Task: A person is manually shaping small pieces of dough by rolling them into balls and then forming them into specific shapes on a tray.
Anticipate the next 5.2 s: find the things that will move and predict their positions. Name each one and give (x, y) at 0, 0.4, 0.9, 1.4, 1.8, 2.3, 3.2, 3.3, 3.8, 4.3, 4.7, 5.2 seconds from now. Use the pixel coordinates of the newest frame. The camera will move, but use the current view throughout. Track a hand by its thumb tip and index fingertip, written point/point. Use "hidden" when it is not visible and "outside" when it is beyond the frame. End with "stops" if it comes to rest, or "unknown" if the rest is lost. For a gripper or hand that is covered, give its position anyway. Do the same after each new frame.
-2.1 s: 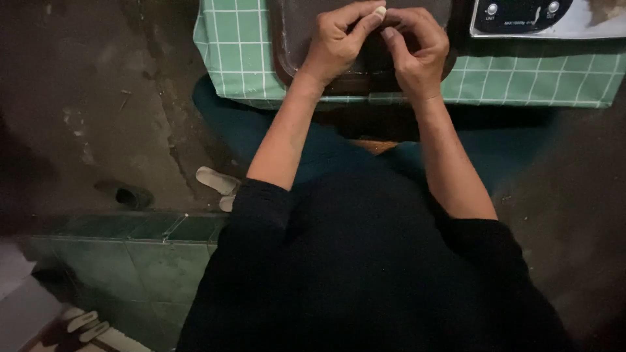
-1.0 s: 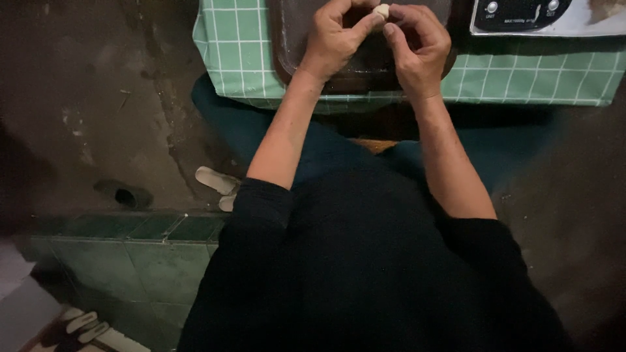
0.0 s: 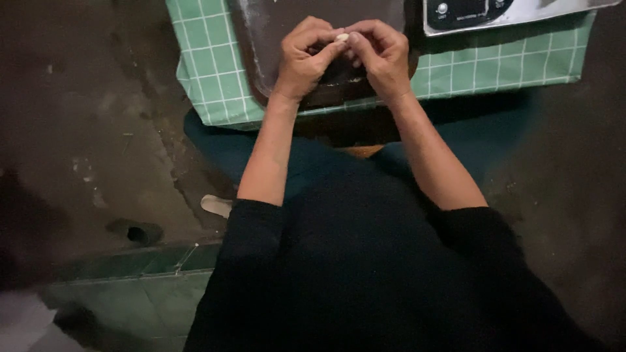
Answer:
small pale dough piece: (341, 38) (330, 65) hidden hidden hidden hidden hidden hidden hidden hidden hidden hidden
left hand: (345, 43)/(344, 37) (304, 29)/outside (323, 116)/(349, 27) (275, 71)/outside (289, 72)/(333, 8) (291, 64)/(345, 16) (276, 50)/outside (287, 68)/(341, 28) (267, 64)/outside (295, 60)/(360, 30) (291, 60)/(352, 23) (274, 53)/(332, 5)
right hand: (353, 39)/(346, 34) (334, 67)/(335, 68) (365, 101)/(375, 2) (318, 165)/(299, 82) (314, 160)/(288, 70) (316, 162)/(296, 72) (310, 173)/(290, 86) (322, 166)/(300, 75) (316, 174)/(300, 89) (321, 163)/(304, 66) (330, 159)/(315, 59) (315, 171)/(296, 83)

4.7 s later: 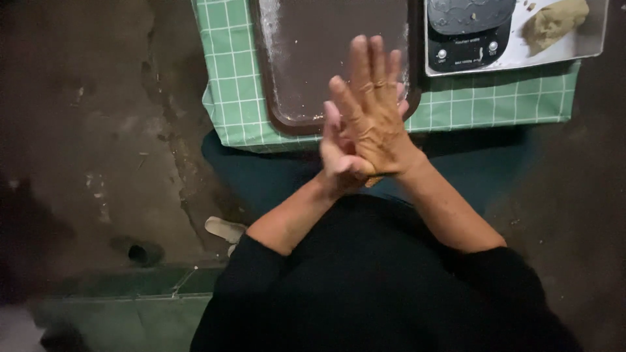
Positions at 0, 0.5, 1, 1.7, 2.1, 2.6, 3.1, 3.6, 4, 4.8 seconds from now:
left hand: (309, 89)/(363, 62) (295, 82)/(346, 46) (313, 97)/(358, 61) (299, 82)/(353, 47) (288, 73)/(332, 28) (309, 95)/(340, 45) (310, 105)/(354, 70) (308, 97)/(365, 66) (309, 95)/(358, 60) (304, 77)/(355, 47)
right hand: (340, 174)/(332, 86) (327, 185)/(315, 106) (334, 176)/(316, 94) (329, 161)/(324, 93) (331, 171)/(324, 97) (338, 186)/(329, 105) (349, 169)/(344, 85) (332, 188)/(315, 107) (336, 181)/(326, 95) (325, 191)/(316, 107)

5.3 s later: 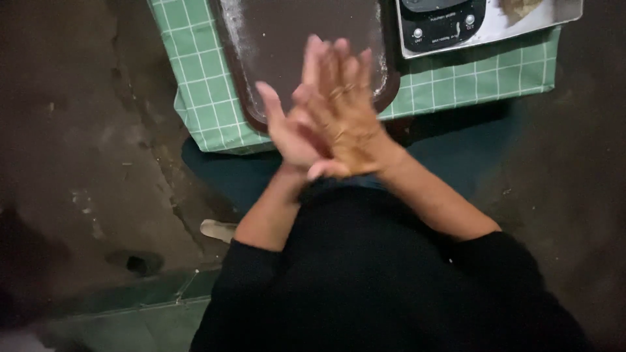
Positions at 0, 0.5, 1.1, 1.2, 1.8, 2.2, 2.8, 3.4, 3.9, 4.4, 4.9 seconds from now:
left hand: (267, 88)/(323, 45) (270, 94)/(321, 50) (292, 102)/(341, 58) (282, 103)/(333, 52) (282, 112)/(322, 52) (348, 145)/(315, 52) (347, 142)/(337, 44) (350, 159)/(355, 66) (345, 129)/(347, 52) (331, 122)/(344, 39) (325, 93)/(339, 40)
right hand: (319, 181)/(300, 95) (326, 175)/(306, 81) (331, 177)/(321, 86) (336, 169)/(335, 78) (341, 157)/(330, 67) (373, 135)/(356, 43) (405, 125)/(386, 32) (389, 131)/(366, 44) (383, 126)/(366, 49) (389, 118)/(380, 40) (372, 104)/(369, 29)

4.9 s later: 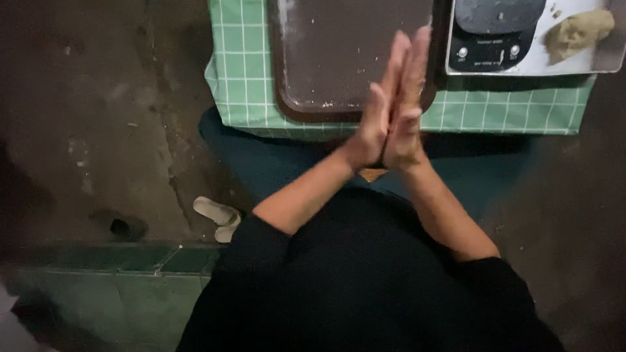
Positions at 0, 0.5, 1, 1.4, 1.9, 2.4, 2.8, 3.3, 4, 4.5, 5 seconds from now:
small pale dough piece: hidden (378, 89) hidden hidden hidden hidden hidden (361, 52) (345, 45) hidden hidden
left hand: (375, 83)/(398, 34) (336, 45)/(407, 34) (344, 82)/(396, 41) (346, 77)/(404, 47) (345, 59)/(405, 37) (341, 115)/(345, 58) (330, 120)/(346, 64) (342, 33)/(385, 40) (345, 91)/(348, 60) (362, 86)/(365, 45) (380, 70)/(384, 35)
right hand: (420, 103)/(435, 28) (432, 77)/(440, 47) (331, 162)/(331, 73) (330, 142)/(330, 64) (332, 150)/(339, 70) (347, 122)/(365, 42) (342, 131)/(336, 50) (429, 81)/(430, 33) (410, 68)/(415, 29) (413, 68)/(416, 30) (416, 70)/(422, 32)

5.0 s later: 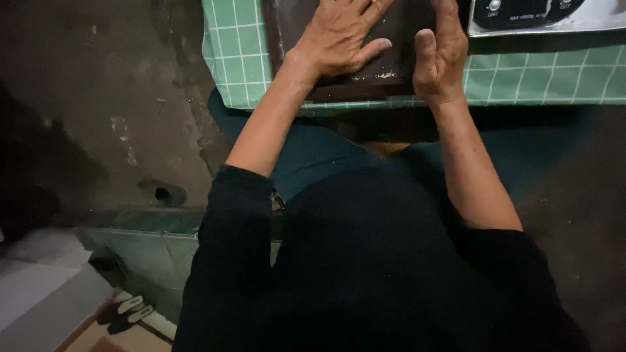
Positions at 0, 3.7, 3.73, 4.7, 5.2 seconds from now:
small pale dough piece: hidden outside outside (365, 14) (367, 12)
right hand: (423, 42)/outside (404, 24)/outside (400, 24)/outside (383, 34)/(391, 7) (390, 28)/outside

